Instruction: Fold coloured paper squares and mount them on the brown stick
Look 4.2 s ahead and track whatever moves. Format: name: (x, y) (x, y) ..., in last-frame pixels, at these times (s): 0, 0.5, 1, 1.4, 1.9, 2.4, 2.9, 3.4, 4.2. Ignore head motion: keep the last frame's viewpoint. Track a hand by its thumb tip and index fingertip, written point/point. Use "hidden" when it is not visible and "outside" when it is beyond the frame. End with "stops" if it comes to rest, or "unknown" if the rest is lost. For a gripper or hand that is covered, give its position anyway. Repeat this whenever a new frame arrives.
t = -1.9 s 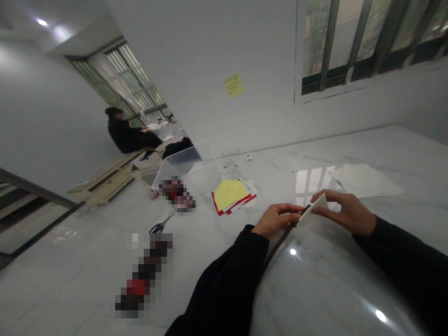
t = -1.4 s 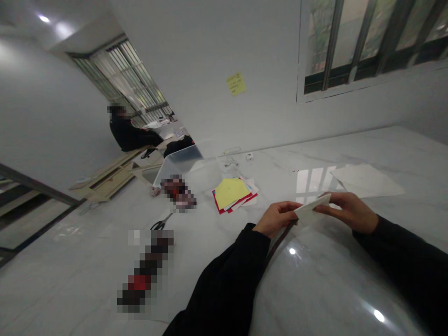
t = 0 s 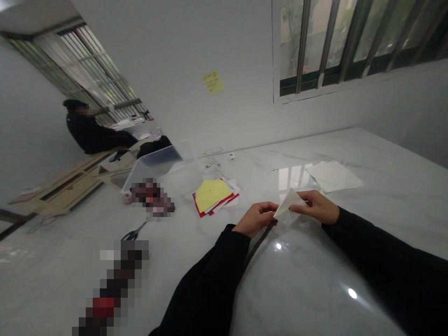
brown stick: (256, 246) (256, 246) (257, 242) (254, 247) (255, 246) (255, 245) (256, 245) (257, 239) (257, 236)
cream paper square: (289, 204) (290, 204) (291, 202) (284, 190) (283, 189) (286, 189) (282, 189) (279, 182) (277, 179)
small metal pin: hidden hidden hidden (284, 190) (283, 189) (286, 189) (282, 188) (279, 182) (279, 179)
left hand: (283, 216)/(283, 212) (280, 218)/(282, 212) (280, 218)/(282, 211) (274, 210)/(274, 202) (272, 208)/(270, 203) (273, 211)/(273, 204) (272, 209)/(270, 202) (271, 204)/(267, 199) (270, 202)/(265, 200)
right hand: (291, 209)/(286, 207) (292, 204)/(289, 206) (293, 200)/(291, 203) (295, 195)/(294, 180) (293, 196)/(302, 173) (296, 191)/(306, 171) (295, 194)/(298, 203) (291, 194)/(285, 203) (288, 198)/(300, 214)

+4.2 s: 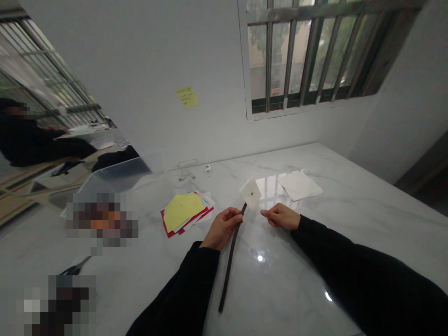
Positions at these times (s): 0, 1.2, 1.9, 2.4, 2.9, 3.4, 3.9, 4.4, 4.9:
brown stick: (230, 256) (232, 262) (232, 263) (232, 264) (232, 263) (232, 261) (233, 260) (236, 262) (234, 267)
cream paper square: (251, 193) (257, 199) (255, 199) (260, 204) (258, 201) (256, 198) (253, 196) (253, 197) (259, 201)
small metal pin: (252, 193) (257, 200) (255, 199) (260, 205) (258, 202) (256, 198) (253, 196) (253, 198) (258, 203)
left hand: (244, 217)/(240, 215) (248, 223)/(244, 220) (246, 223)/(243, 221) (249, 227)/(245, 224) (247, 225)/(244, 222) (246, 220)/(243, 218) (245, 219)/(241, 217) (247, 222)/(243, 220) (249, 226)/(246, 222)
right hand: (261, 211)/(274, 227) (269, 202)/(268, 196) (267, 206)/(279, 226) (269, 206)/(268, 199) (268, 209)/(267, 197) (268, 202)/(269, 191) (265, 205)/(267, 212) (274, 244)/(280, 255) (270, 203)/(270, 197)

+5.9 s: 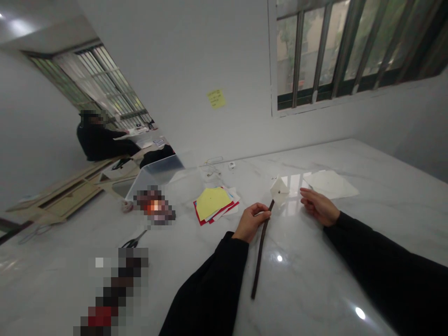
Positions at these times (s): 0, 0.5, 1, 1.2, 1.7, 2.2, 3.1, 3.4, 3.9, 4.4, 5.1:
brown stick: (260, 249) (258, 249) (274, 251) (280, 258) (288, 278) (287, 279) (276, 276) (273, 276) (275, 269) stops
cream paper square: (279, 191) (276, 189) (266, 183) (272, 187) (271, 205) (268, 207) (266, 207) (267, 207) (270, 206) (272, 206) (270, 209)
small metal pin: (279, 192) (277, 190) (266, 183) (272, 187) (271, 205) (268, 207) (266, 207) (267, 207) (270, 205) (272, 206) (270, 209)
left hand: (272, 214)/(268, 212) (270, 213)/(266, 210) (267, 209)/(263, 200) (274, 216)/(271, 201) (267, 208)/(270, 200) (267, 208)/(271, 202) (266, 208)/(266, 202) (266, 208)/(266, 201) (256, 205)/(254, 201) (263, 203)/(264, 200) (270, 209)/(269, 206)
right hand: (300, 193)/(299, 189) (300, 233)/(306, 250) (285, 219)/(283, 225) (279, 227)/(275, 234) (277, 253)/(277, 263) (276, 249)/(273, 251) (269, 210)/(266, 205) (270, 210)/(266, 206) (273, 206)/(270, 201) (274, 207)/(273, 204) (273, 210)/(273, 208)

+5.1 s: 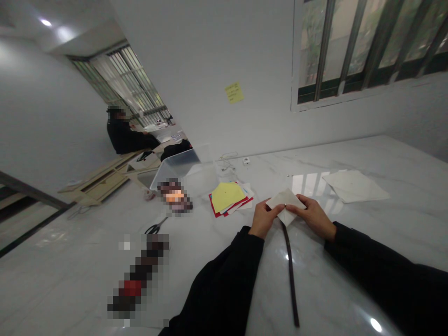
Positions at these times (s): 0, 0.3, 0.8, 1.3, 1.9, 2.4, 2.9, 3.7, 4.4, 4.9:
cream paper square: (286, 205) (284, 205) (284, 206) (281, 205) (274, 200) (272, 199) (274, 201) (285, 199) stops
small metal pin: (286, 205) (285, 204) (286, 206) (287, 207) (296, 199) (291, 197) (291, 182) hidden hidden hidden
left hand: (285, 205)/(284, 202) (284, 204)/(283, 200) (286, 205)/(283, 200) (282, 205)/(279, 201) (272, 196)/(272, 198) (269, 195)/(270, 196) (273, 198)/(271, 198) (284, 207)/(289, 202) (273, 203)/(266, 195) (271, 202)/(270, 194)
right hand: (289, 206)/(288, 205) (291, 201)/(294, 190) (289, 206)/(286, 202) (290, 208)/(289, 208) (303, 202)/(300, 204) (296, 197)/(292, 198) (298, 184)/(292, 183) (297, 201)/(298, 188) (302, 203)/(301, 205) (304, 202)/(298, 187)

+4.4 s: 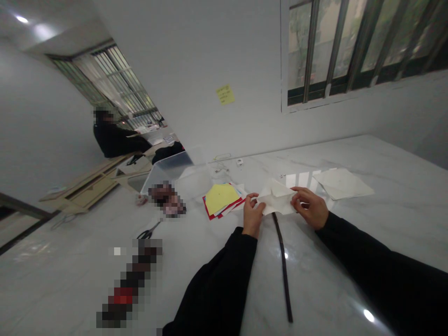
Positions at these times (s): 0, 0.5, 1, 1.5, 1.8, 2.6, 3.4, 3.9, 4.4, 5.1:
cream paper square: (276, 197) (278, 196) (280, 197) (278, 194) (276, 207) (219, 194) (222, 197) stops
cream paper square: (343, 183) (343, 183) (343, 183) (343, 183) (343, 183) (343, 183) (343, 183) (334, 178) (332, 184) (292, 203)
left hand: (266, 203)/(259, 196) (265, 203)/(263, 195) (268, 202)/(263, 191) (264, 199)/(259, 187) (267, 199)/(269, 192) (244, 201)/(232, 190) (261, 203)/(262, 194) (263, 203)/(267, 196) (264, 204)/(268, 198) (267, 197)/(274, 196)
right hand: (293, 202)/(293, 204) (296, 201)/(289, 187) (296, 198)/(293, 188) (296, 197)/(293, 187) (292, 201)/(288, 192) (292, 202)/(288, 195) (326, 191)/(327, 183) (332, 185)/(330, 182) (334, 177)/(335, 178) unknown

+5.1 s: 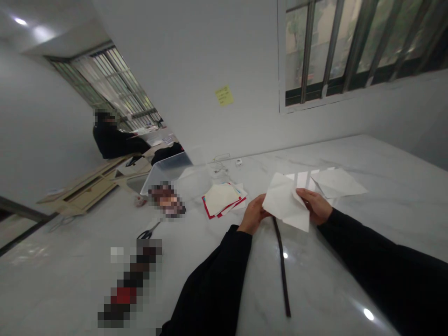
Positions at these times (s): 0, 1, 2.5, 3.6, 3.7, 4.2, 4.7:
cream paper square: (288, 201) (285, 206) (285, 220) (291, 196) (289, 194) (284, 200) (283, 201)
left hand: (265, 196)/(272, 195) (276, 207)/(274, 196) (284, 214)/(282, 204) (287, 212)/(284, 211) (286, 212)/(283, 210) (281, 209)/(266, 189) (281, 208)/(278, 203)

